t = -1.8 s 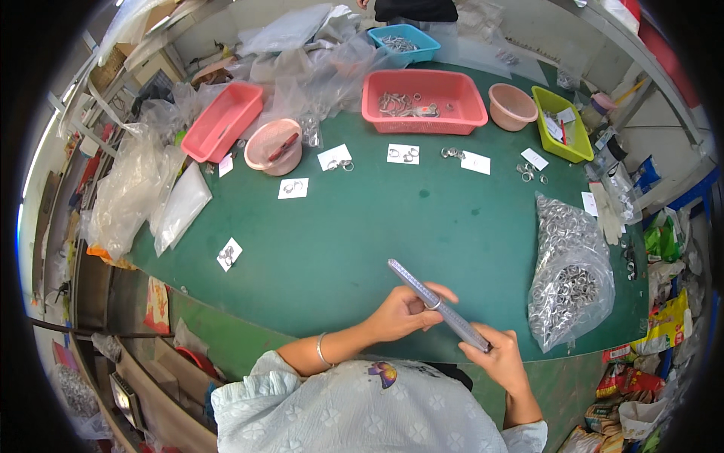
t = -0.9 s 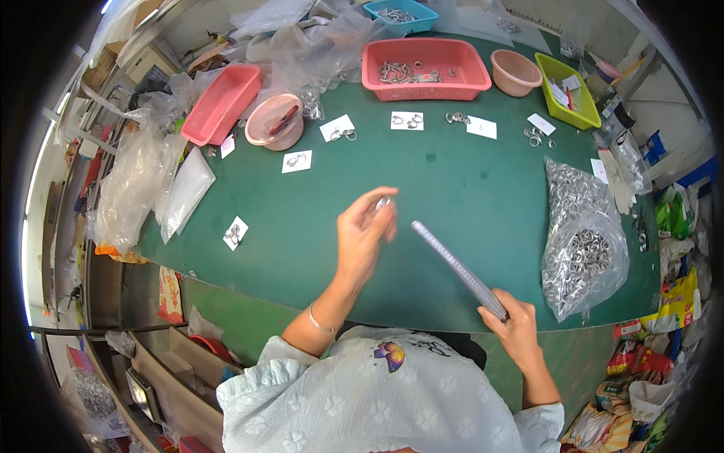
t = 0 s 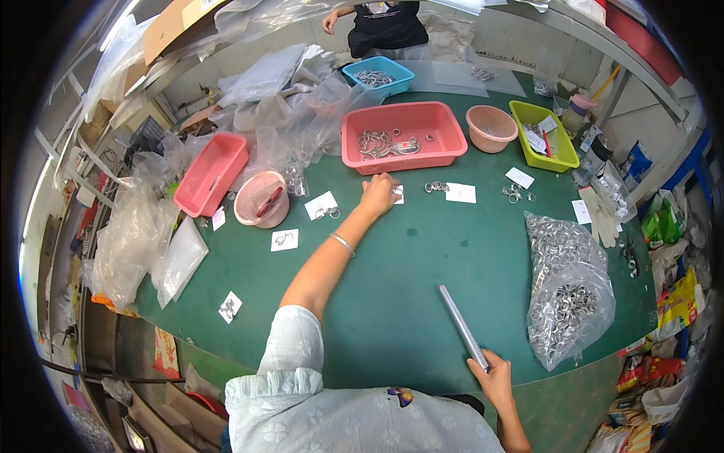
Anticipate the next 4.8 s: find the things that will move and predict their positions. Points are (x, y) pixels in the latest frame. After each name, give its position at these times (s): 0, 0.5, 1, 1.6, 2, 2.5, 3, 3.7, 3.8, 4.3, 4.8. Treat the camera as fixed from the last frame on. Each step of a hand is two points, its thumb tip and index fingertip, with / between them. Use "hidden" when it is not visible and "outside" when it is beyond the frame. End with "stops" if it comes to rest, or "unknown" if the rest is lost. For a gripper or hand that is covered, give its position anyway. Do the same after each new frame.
tapered metal ring sizing stick: (464, 327) (475, 319) (440, 356) (428, 383) (422, 388) (417, 387) (415, 388) (409, 385) stops
silver ring: (395, 190) (431, 238) (443, 363) (435, 392) (431, 398) (426, 396) (422, 398) stops
left hand: (395, 197)/(396, 186) (432, 248)/(439, 232) (439, 379)/(450, 352) (431, 414)/(438, 381) (428, 420)/(436, 387) (423, 414)/(431, 387) (419, 416)/(427, 388) stops
right hand: (470, 362)/(476, 356) (478, 360)/(484, 349) (463, 396)/(473, 379) (458, 420)/(469, 403) (454, 422)/(465, 402) (450, 421)/(460, 401) (446, 430)/(451, 408) (445, 419)/(457, 400) stops

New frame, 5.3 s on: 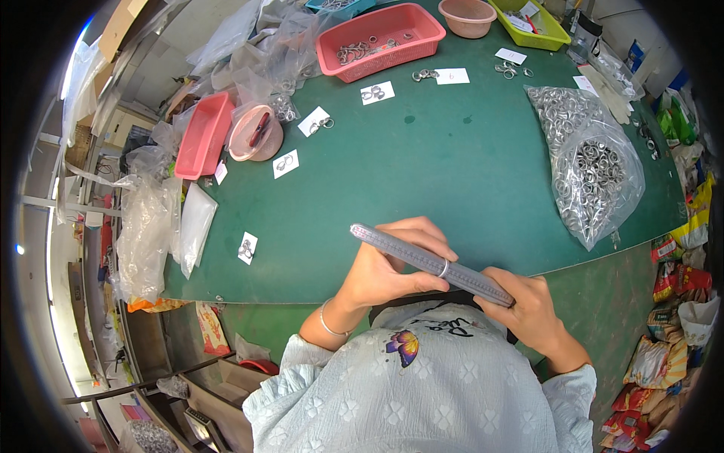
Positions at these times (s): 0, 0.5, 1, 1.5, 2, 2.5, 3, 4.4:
tapered metal ring sizing stick: (433, 264) (433, 257) (450, 247) (457, 237) (473, 216) (434, 208) (420, 220) (414, 303)
silver ring: (445, 268) (441, 260) (447, 249) (457, 241) (460, 233) (425, 225) (411, 231) (413, 303)
left hand: (447, 291)/(450, 259) (444, 280)/(447, 250) (447, 259)/(454, 247) (455, 245)/(462, 233) (459, 242)/(467, 227) (428, 235)/(432, 219) (414, 244)/(403, 192) (420, 322)/(405, 309)
right hand: (478, 299)/(485, 277) (478, 296)/(484, 274) (482, 291)/(487, 271) (485, 278)/(489, 262) (503, 262)/(507, 252) (461, 251)/(481, 247) (454, 264)/(470, 259) (482, 309)/(497, 292)

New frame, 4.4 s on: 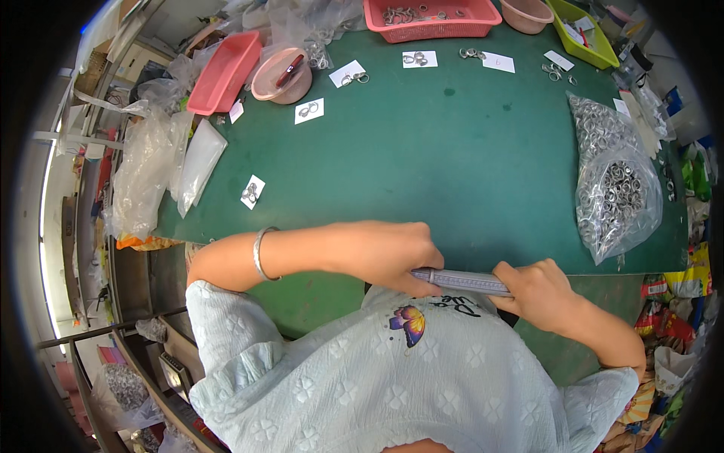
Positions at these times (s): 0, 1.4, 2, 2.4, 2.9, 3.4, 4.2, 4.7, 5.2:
tapered metal ring sizing stick: (430, 276) (471, 213) (490, 221) (466, 247) (455, 275) (471, 222) (451, 216) (458, 246) (451, 257)
silver ring: (431, 276) (472, 213) (513, 217) (519, 252) (508, 280) (510, 209) (457, 221) (456, 244) (449, 255)
left hand: (436, 297)/(421, 281) (477, 228)/(481, 216) (480, 241)/(481, 214) (472, 262)/(474, 239) (464, 294)/(457, 275) (478, 236)/(474, 220) (463, 239)/(465, 215) (401, 261)/(418, 180) (453, 275)/(450, 253)
right hand: (493, 296)/(513, 282) (469, 245)/(481, 202) (508, 221)/(537, 179) (503, 259)/(528, 249) (495, 295)/(518, 280) (520, 216)/(538, 174) (479, 263)/(488, 242) (502, 278)/(528, 267) (501, 283)/(529, 276)

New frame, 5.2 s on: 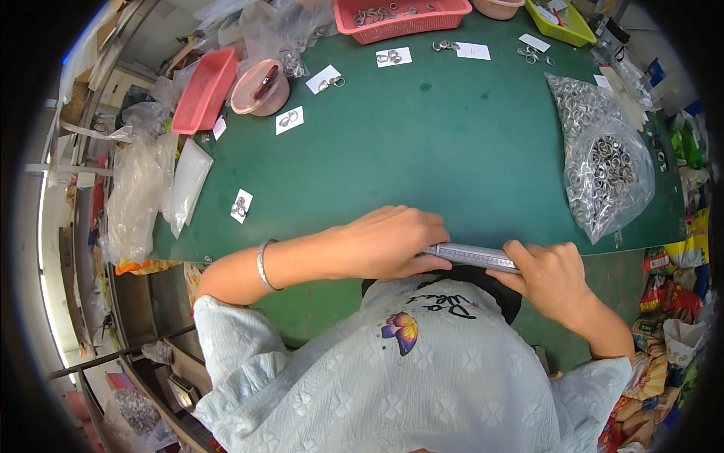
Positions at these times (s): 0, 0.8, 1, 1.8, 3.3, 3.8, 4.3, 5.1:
tapered metal ring sizing stick: (439, 251) (440, 252) (446, 236) (452, 243) (456, 220) (435, 237) (431, 239) (422, 233)
silver ring: (437, 250) (414, 250) (417, 231) (444, 239) (463, 219) (443, 236) (440, 238) (426, 231)
left hand: (442, 270)/(438, 248) (425, 273)/(417, 258) (428, 255)/(432, 225) (441, 257)/(440, 231) (424, 241)/(358, 159) (447, 255)/(451, 224) (445, 261)/(449, 230) (424, 248)/(435, 220)
right hand: (494, 273)/(522, 263) (514, 261)/(534, 242) (509, 260)/(532, 245) (499, 273)/(523, 258) (502, 261)/(518, 239) (482, 271)/(497, 249) (478, 270)/(494, 248) (473, 268)/(490, 244)

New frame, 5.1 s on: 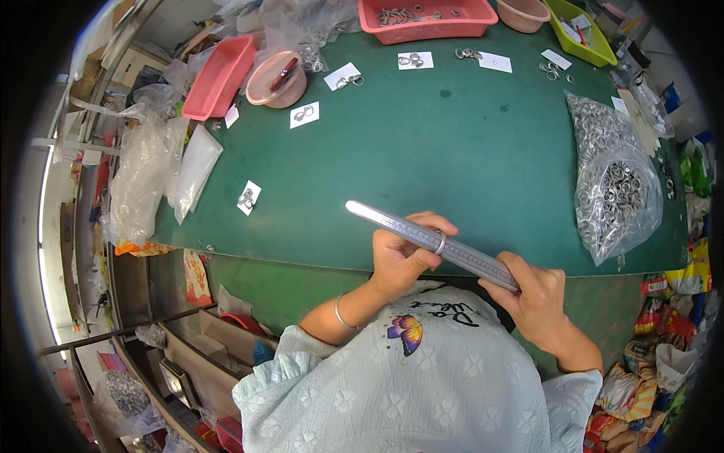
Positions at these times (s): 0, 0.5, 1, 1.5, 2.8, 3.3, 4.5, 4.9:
tapered metal ring sizing stick: (434, 243) (468, 220) (467, 221) (477, 212) (506, 186) (513, 185) (496, 190) (483, 212)
silver ring: (441, 243) (350, 178) (254, 189) hidden hidden hidden hidden hidden
silver ring: hidden hidden hidden hidden (403, 64) (414, 60) (498, 183) (493, 209)
left hand: (439, 261)/(450, 233) (348, 185)/(354, 165) (263, 193)/(254, 186) (356, 173)/(345, 152) (404, 65)/(401, 56) (409, 69)/(415, 60) (490, 198)/(495, 174) (493, 232)/(497, 197)
right hand: (482, 283)/(501, 260) (499, 257)/(513, 250) (492, 256)/(502, 250) (495, 251)/(503, 245) (510, 227)/(515, 223) (512, 227)/(514, 225) (516, 237)/(527, 225) (516, 258)/(534, 241)

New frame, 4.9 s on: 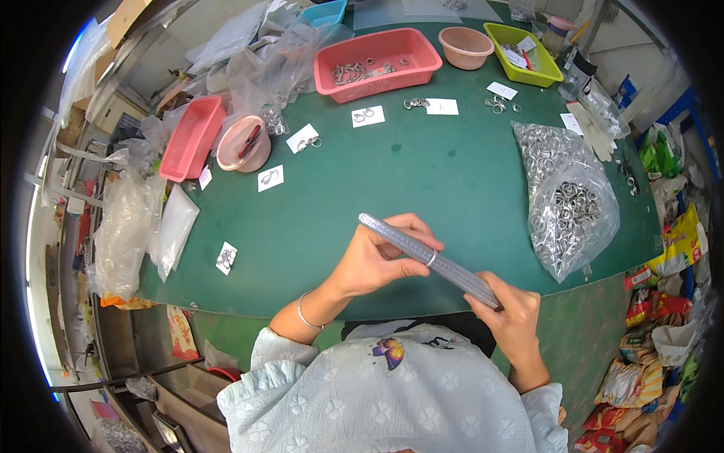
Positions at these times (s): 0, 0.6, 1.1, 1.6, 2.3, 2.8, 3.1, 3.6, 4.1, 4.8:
tapered metal ring sizing stick: (430, 258) (424, 271) (420, 275) (420, 275) (447, 259) (465, 235) (470, 236) (482, 234) (592, 288) (582, 270)
silver ring: (431, 258) (429, 273) (425, 276) (424, 275) (371, 220) (363, 116) (365, 112) hidden hidden hidden
left hand: (431, 279)/(435, 247) (425, 292)/(435, 262) (424, 294)/(432, 264) (419, 293)/(432, 263) (370, 225)/(381, 204) (369, 122)/(363, 111) (366, 114)/(366, 107) (384, 115)/(393, 99) (549, 211)/(552, 206) (571, 205)/(575, 193)
right hand: (467, 294)/(481, 276) (466, 305)/(480, 287) (465, 309)/(480, 288) (464, 308)/(479, 288) (473, 295)/(485, 284) (476, 270)/(487, 262) (477, 270)/(487, 264) (485, 270)/(492, 263) (562, 320)/(562, 315) (560, 306)/(559, 299)

